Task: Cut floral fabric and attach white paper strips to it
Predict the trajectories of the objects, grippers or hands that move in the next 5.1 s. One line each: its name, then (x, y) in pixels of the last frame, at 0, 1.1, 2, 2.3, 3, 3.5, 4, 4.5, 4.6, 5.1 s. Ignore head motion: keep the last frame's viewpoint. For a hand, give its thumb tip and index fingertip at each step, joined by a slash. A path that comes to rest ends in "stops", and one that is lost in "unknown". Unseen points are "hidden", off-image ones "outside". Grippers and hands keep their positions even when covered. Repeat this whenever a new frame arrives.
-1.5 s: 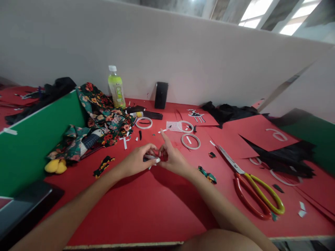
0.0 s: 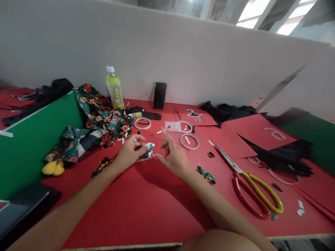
small floral fabric piece edged with white strips: (146, 152) (148, 154) (155, 156) stops
left hand: (153, 148)/(145, 142) (141, 144)/(141, 142) (150, 151)/(157, 148) (150, 152)/(157, 148) (153, 154)/(158, 150) (151, 151)/(154, 153) (150, 151)/(152, 155) (151, 150)/(152, 154) (151, 150)/(152, 153) (150, 149)/(153, 150)
right hand: (157, 154)/(161, 130) (154, 153)/(153, 154) (156, 150)/(155, 152) (156, 150)/(154, 152) (158, 153)/(158, 153) (155, 154)/(154, 156) (154, 154)/(152, 158) (155, 154)/(154, 155) stops

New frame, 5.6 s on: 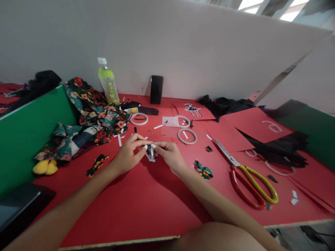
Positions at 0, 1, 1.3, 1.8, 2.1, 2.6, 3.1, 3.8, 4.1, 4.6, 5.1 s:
small floral fabric piece edged with white strips: (151, 153) (151, 152) (152, 152) (152, 153) (152, 154) (151, 153) (150, 153) (149, 146) (153, 143) (152, 145) (148, 148)
small white tape backing scrap: hidden hidden hidden hidden hidden hidden (147, 145) (135, 132) (135, 131) (136, 130) (141, 130)
left hand: (146, 146)/(153, 144) (145, 148)/(154, 143) (145, 151)/(155, 143) (145, 152)/(156, 145) (147, 150)/(154, 145) (146, 146)/(149, 147) (145, 146)/(148, 148) (137, 132)/(137, 135) (135, 133)/(136, 133) (132, 132)/(135, 131) (139, 134)/(141, 133)
right hand: (151, 146)/(148, 147) (152, 144)/(149, 147) (153, 144)/(151, 147) (155, 146)/(153, 149) (153, 146)/(151, 149) (151, 148)/(150, 151) (150, 148)/(148, 152) (155, 140)/(153, 146) (159, 139)/(157, 144) (158, 145)/(153, 141) (157, 148)/(150, 146)

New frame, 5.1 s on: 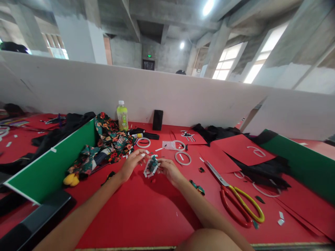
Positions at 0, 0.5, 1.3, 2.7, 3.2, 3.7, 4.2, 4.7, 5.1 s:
small white tape backing scrap: (147, 151) (148, 153) (148, 152) (148, 151) (150, 153) (153, 156) (153, 154) (151, 152) (140, 153)
left hand: (146, 155)/(147, 154) (146, 156)/(148, 155) (143, 154)/(148, 154) (143, 153)/(148, 153) (145, 156)/(151, 154) (149, 161)/(155, 158) (150, 159)/(154, 156) (148, 157)/(151, 155) (140, 156)/(139, 152)
right hand: (159, 166)/(153, 164) (158, 168)/(153, 166) (159, 168)/(154, 165) (161, 162)/(158, 152) (158, 161)/(160, 151) (159, 161)/(161, 151) (157, 164)/(161, 152) (157, 163)/(161, 155) (158, 162)/(163, 152)

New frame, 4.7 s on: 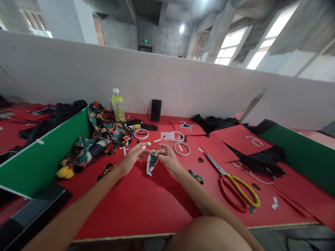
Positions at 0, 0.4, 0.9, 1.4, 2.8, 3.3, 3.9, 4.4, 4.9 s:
small white tape backing scrap: (149, 143) (138, 144) (139, 165) (139, 165) (139, 165) (139, 165) hidden hidden hidden
left hand: (146, 148)/(149, 145) (137, 147)/(136, 143) (142, 145)/(139, 152) (150, 155)/(147, 147) (141, 151)/(138, 145) (139, 149)/(138, 147) (149, 154)/(148, 148) (150, 156)/(153, 152) (148, 158)/(154, 153)

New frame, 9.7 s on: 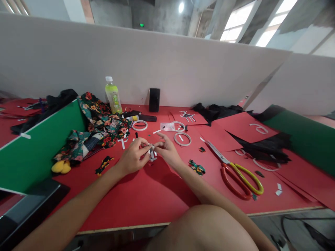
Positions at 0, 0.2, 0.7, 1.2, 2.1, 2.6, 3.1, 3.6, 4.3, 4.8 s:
short white tape backing strip: hidden hidden hidden hidden (148, 148) (140, 140) (119, 129) hidden hidden hidden
left hand: (148, 152)/(153, 147) (148, 152)/(154, 147) (149, 151)/(153, 147) (148, 149)/(151, 150) (147, 148)/(148, 150) (137, 139)/(138, 141) (122, 133)/(123, 125) (147, 149)/(150, 141) (145, 152)/(147, 144) (144, 148)/(147, 143)
right hand: (152, 147)/(156, 134) (152, 147)/(155, 133) (152, 148)/(155, 135) (153, 151)/(154, 134) (151, 151)/(153, 134) (151, 150)/(153, 135) (151, 149)/(154, 134) (148, 152)/(151, 136) (149, 154)/(149, 136) (150, 151)/(151, 136)

